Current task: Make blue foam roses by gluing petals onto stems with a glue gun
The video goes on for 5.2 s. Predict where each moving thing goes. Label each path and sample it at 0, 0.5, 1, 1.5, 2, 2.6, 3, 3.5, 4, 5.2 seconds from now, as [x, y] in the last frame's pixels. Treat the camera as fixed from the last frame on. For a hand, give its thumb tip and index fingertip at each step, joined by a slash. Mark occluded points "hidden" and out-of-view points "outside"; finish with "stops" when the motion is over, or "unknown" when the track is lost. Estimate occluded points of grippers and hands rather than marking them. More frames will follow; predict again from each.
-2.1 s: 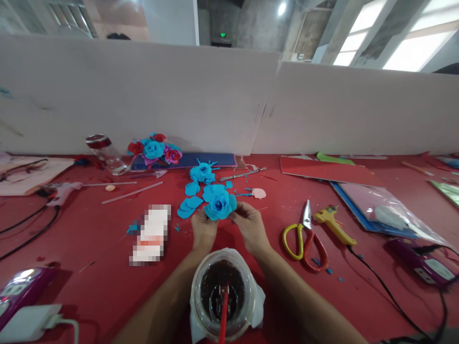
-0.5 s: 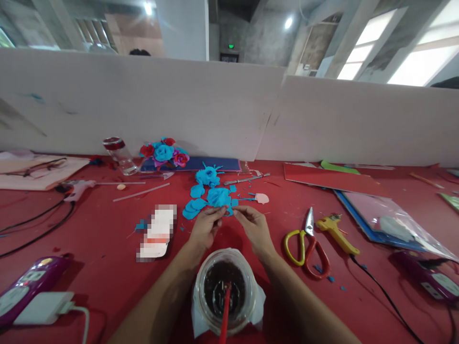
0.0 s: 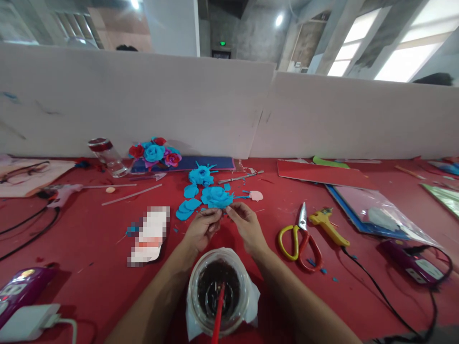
blue foam rose on a stem: [217, 198] [222, 204] [219, 199] [224, 204] [223, 205] [222, 203] [217, 203] [227, 210] [219, 204] [214, 199]
right hand: [227, 208]/[227, 208] [231, 211]/[233, 205] [227, 213]/[228, 211] [229, 213]/[226, 210] [226, 215]/[223, 211] [238, 211]/[233, 196] [237, 208]/[228, 205] [224, 219]/[222, 216] [230, 217]/[227, 208] [224, 215]/[220, 214]

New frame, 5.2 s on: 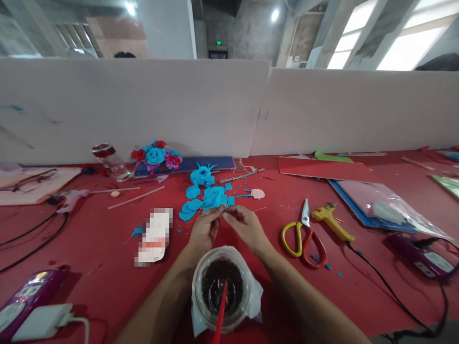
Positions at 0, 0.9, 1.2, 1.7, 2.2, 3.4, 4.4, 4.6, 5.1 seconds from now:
yellow glue gun: [332, 222] [332, 222] [332, 222] [332, 222] [332, 222] [332, 222] [336, 194] [273, 199] [252, 215]
left hand: [224, 208]/[222, 208] [224, 207]/[223, 206] [226, 211]/[228, 212] [227, 213]/[229, 217] [227, 210]/[227, 213] [222, 207]/[218, 210] [218, 206]/[214, 207] [220, 207]/[215, 208] [225, 210]/[220, 209]
right hand: [225, 214]/[222, 213] [231, 211]/[230, 210] [230, 211]/[227, 211] [233, 212]/[230, 210] [241, 215]/[238, 210] [287, 201]/[284, 202] [322, 201]/[323, 203] [264, 210]/[267, 214] [249, 225]/[245, 225]

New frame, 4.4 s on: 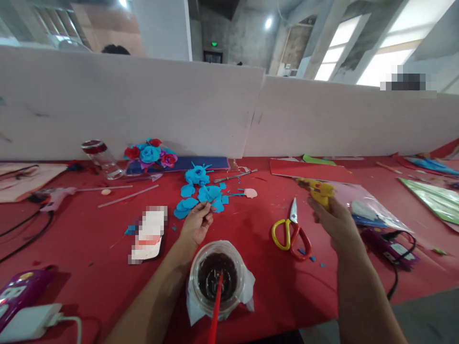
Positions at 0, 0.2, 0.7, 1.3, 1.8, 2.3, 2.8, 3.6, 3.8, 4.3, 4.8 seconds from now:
yellow glue gun: [319, 192] [265, 195] [246, 210] [240, 214] [240, 217] [236, 219] [236, 218] stops
left hand: [213, 204]/[209, 205] [215, 204]/[210, 206] [220, 208]/[215, 207] [222, 209]/[218, 207] [219, 207]/[216, 206] [220, 206]/[221, 203] [219, 207]/[221, 207] [216, 205]/[219, 207] [216, 206]/[219, 208] [217, 207]/[218, 202] [214, 206]/[217, 203]
right hand: [308, 199]/[309, 201] [257, 207]/[260, 210] [242, 221]/[239, 222] [239, 221]/[240, 220] [245, 223]/[241, 217] [241, 224]/[237, 220] [243, 223]/[238, 219] [239, 222]/[238, 220] stops

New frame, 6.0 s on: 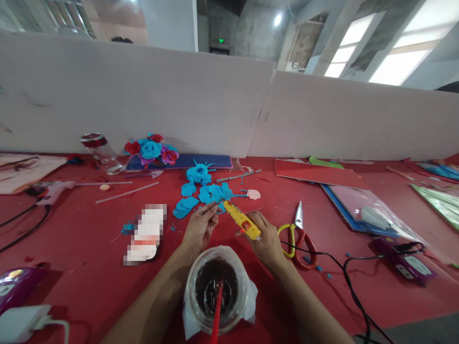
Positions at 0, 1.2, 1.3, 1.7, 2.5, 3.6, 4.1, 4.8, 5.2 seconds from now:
blue foam rose on a stem: [216, 194] [224, 195] [227, 195] [226, 195] [224, 197] [223, 205] [220, 201] [213, 202] [212, 196]
yellow glue gun: [243, 221] [285, 210] stops
left hand: [221, 207]/[219, 205] [224, 210]/[224, 202] [227, 212]/[227, 203] [223, 210]/[223, 202] [216, 205]/[212, 206] [225, 216]/[221, 221] [222, 213]/[219, 217] [214, 207]/[209, 215] [216, 206]/[212, 204]
right hand: [241, 224]/[242, 222] [225, 209]/[223, 209] [227, 208]/[226, 209] [228, 209]/[227, 209] [228, 210]/[226, 212] [233, 213]/[226, 213] [229, 214]/[223, 214] [240, 207]/[237, 207] [226, 212]/[223, 213]

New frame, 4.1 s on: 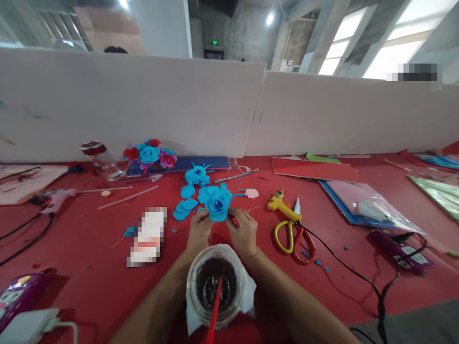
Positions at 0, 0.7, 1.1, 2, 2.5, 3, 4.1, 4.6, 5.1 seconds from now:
blue foam rose on a stem: [218, 202] [211, 202] [210, 197] [212, 203] [185, 195] [153, 198] [176, 191] [190, 194] [181, 193]
blue foam petal: hidden hidden hidden hidden hidden hidden [200, 195] [209, 199] [208, 192]
left hand: [220, 213]/[217, 217] [212, 207]/[208, 216] [214, 206]/[211, 205] [213, 208]/[210, 216] [195, 200]/[193, 203] [167, 200]/[166, 206] [185, 197]/[182, 200] [208, 203]/[200, 202] [205, 200]/[200, 199]
right hand: [227, 214]/[222, 214] [237, 206]/[235, 206] [224, 212]/[221, 212] [221, 217]/[217, 216] [233, 208]/[230, 208] [205, 209]/[202, 208] [200, 195]/[212, 204] [212, 204]/[216, 210] [210, 200]/[210, 200]

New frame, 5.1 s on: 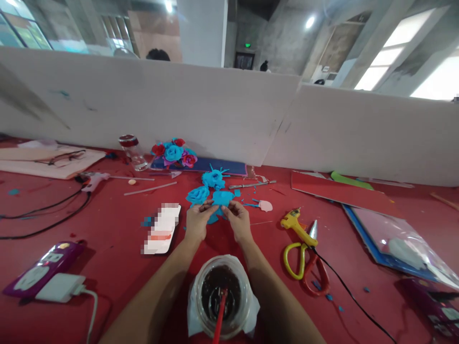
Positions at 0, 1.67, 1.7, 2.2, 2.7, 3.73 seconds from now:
blue foam rose on a stem: [198, 195] [221, 203] [220, 204] [215, 209] [202, 196] [224, 200]
yellow glue gun: [298, 227] [298, 227] [298, 227] [298, 227] [292, 220] [272, 225]
blue foam petal: [223, 198] [233, 202] [233, 202] [231, 202] [220, 197] [240, 224]
left hand: [219, 206]/[214, 203] [225, 206]/[225, 212] [225, 207]/[224, 213] [226, 205]/[221, 212] [220, 197]/[218, 197] [238, 221]/[239, 217]
right hand: [224, 207]/[224, 206] [235, 207]/[232, 202] [235, 207]/[232, 202] [234, 208]/[231, 204] [284, 216]/[282, 210] [267, 231]/[269, 230]

